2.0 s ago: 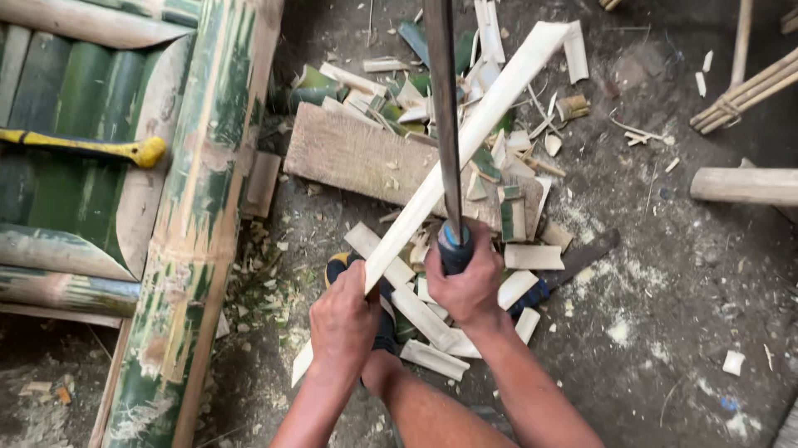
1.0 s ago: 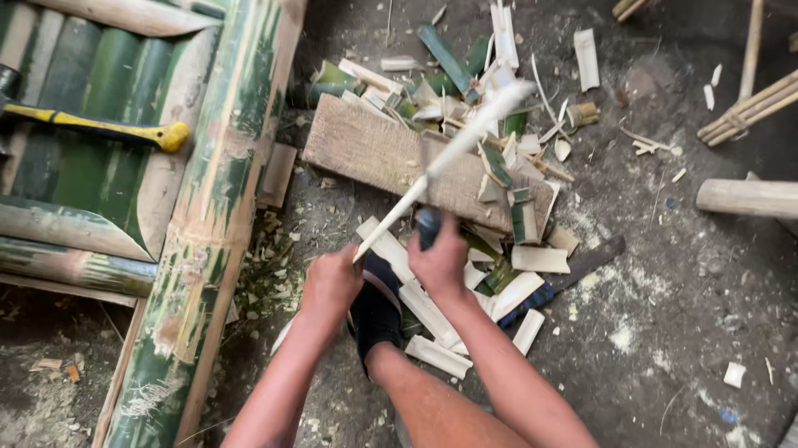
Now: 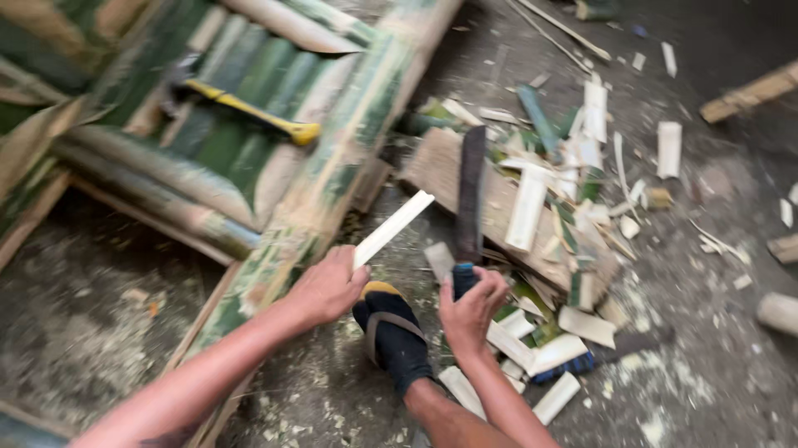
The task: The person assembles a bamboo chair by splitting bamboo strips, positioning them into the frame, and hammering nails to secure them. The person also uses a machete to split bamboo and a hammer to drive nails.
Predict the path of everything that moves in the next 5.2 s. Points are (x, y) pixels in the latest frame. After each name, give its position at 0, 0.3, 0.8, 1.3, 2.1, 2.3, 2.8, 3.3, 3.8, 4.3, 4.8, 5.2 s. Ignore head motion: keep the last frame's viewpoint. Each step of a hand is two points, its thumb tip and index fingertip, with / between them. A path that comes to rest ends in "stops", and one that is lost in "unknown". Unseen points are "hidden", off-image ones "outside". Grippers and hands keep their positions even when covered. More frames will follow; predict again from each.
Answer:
machete with blue handle: (470, 205) (403, 223) stops
pale split bamboo strip: (389, 231) (178, 272) (112, 368) outside (92, 403) (86, 408) (65, 414) (50, 406) (50, 406) (50, 406) (104, 384) (108, 379)
claw hammer with yellow and black handle: (239, 106) (239, 106) (180, 105) (30, 182) (30, 182) (30, 182) (52, 176) outside outside outside (122, 313) (107, 312)
left hand: (368, 269)/(352, 260) (174, 323)/(155, 298) (111, 370)/(103, 353) outside outside outside outside outside outside outside (156, 274)/(148, 266) (164, 267)/(161, 268)
right hand: (444, 280)/(473, 265) (276, 205)/(274, 166) (205, 180)/(192, 135) (52, 379)/(41, 332) (119, 332)/(113, 329) (146, 328)/(115, 320) (170, 186)/(170, 155) outside outside outside (236, 306)/(259, 316) (218, 309)/(242, 306)

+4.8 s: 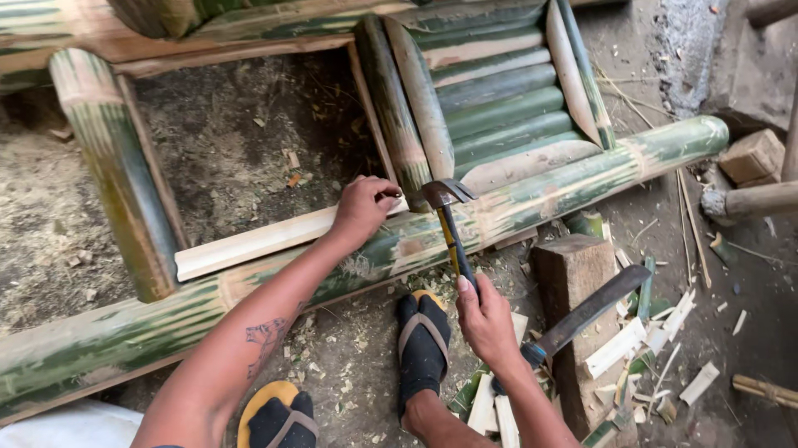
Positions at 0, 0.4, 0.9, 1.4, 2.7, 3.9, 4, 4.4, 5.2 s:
pale split bamboo strip: (287, 234) (290, 231) (289, 233) (294, 235) (284, 232) (196, 309) stops
claw hammer with yellow and black handle: (454, 240) (445, 231) (446, 236) (459, 240) (416, 223) (301, 155) (221, 182) outside (102, 437)
left hand: (397, 200)/(396, 190) (402, 200)/(396, 197) (399, 201)/(396, 189) (391, 216)/(380, 199) (383, 210)/(367, 188) outside outside (128, 444)/(129, 437) outside
right hand: (463, 282)/(462, 298) (451, 273)/(452, 280) (449, 277)/(456, 285) (462, 286)/(464, 291) (425, 266)/(438, 259) (316, 156)/(317, 146) (277, 174)/(277, 163) (180, 435)/(210, 417) (218, 419)/(240, 411)

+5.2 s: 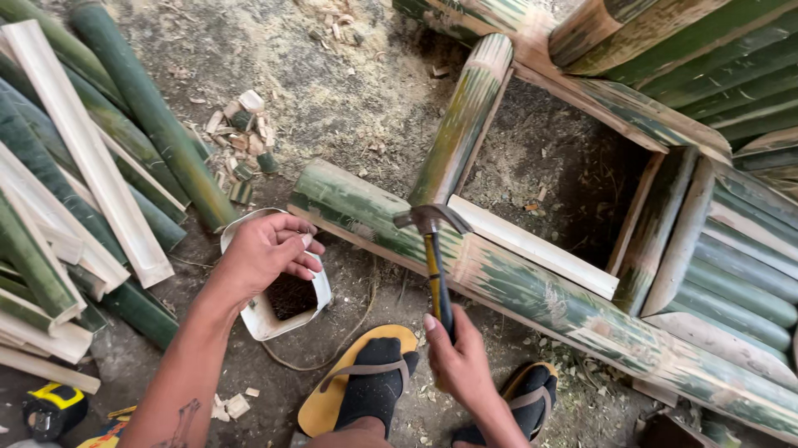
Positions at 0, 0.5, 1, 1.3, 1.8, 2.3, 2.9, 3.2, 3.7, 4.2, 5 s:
pale split bamboo strip: (534, 246) (534, 246) (534, 246) (534, 246) (556, 244) (550, 239) (545, 245) (539, 244) (535, 253) (530, 251) (538, 253)
claw hammer with yellow and black handle: (436, 274) (385, 285) (366, 284) (426, 263) (498, 264) (502, 253) (525, 250) (507, 245) (519, 262) (502, 246) (448, 249)
left hand: (304, 234)/(314, 231) (288, 269)/(294, 252) (288, 260)/(297, 247) (344, 241)/(343, 238) (475, 198)/(472, 201) (468, 201)/(461, 207) (503, 274)/(497, 226) (498, 282)/(486, 244) (497, 277)/(486, 234) (497, 277)/(485, 236) (309, 266)/(304, 262)
right hand: (425, 320)/(429, 327) (384, 333)/(393, 341) (369, 336)/(381, 344) (421, 314)/(423, 310) (485, 302)/(484, 311) (492, 287)/(488, 296) (514, 291)/(505, 286) (510, 294)/(509, 292) (521, 284)/(516, 286) (518, 280)/(515, 293) (452, 290)/(454, 309)

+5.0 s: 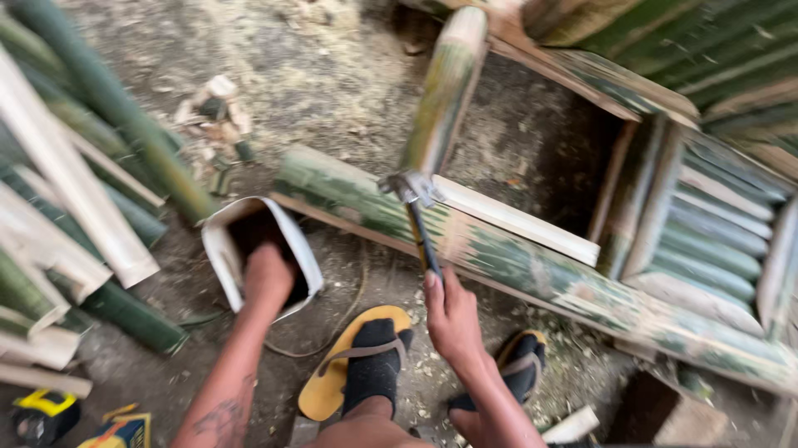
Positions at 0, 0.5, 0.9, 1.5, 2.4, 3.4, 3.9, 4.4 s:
claw hammer with yellow and black handle: (423, 236) (367, 283) (430, 286) (552, 278) (563, 285) (556, 287) (576, 288) (597, 295)
left hand: (284, 264)/(278, 260) (278, 270)/(267, 272) (308, 247)/(306, 260) (511, 216)/(495, 228) (512, 215)/(516, 219) (525, 229)/(527, 224) (516, 236)/(516, 235) (507, 238)/(497, 221)
right hand: (429, 279)/(434, 295) (383, 318)/(392, 333) (460, 321)/(463, 346) (557, 316)/(550, 332) (569, 321)/(564, 338) (558, 324)/(549, 338) (578, 325)/(567, 339) (597, 342)/(585, 346)

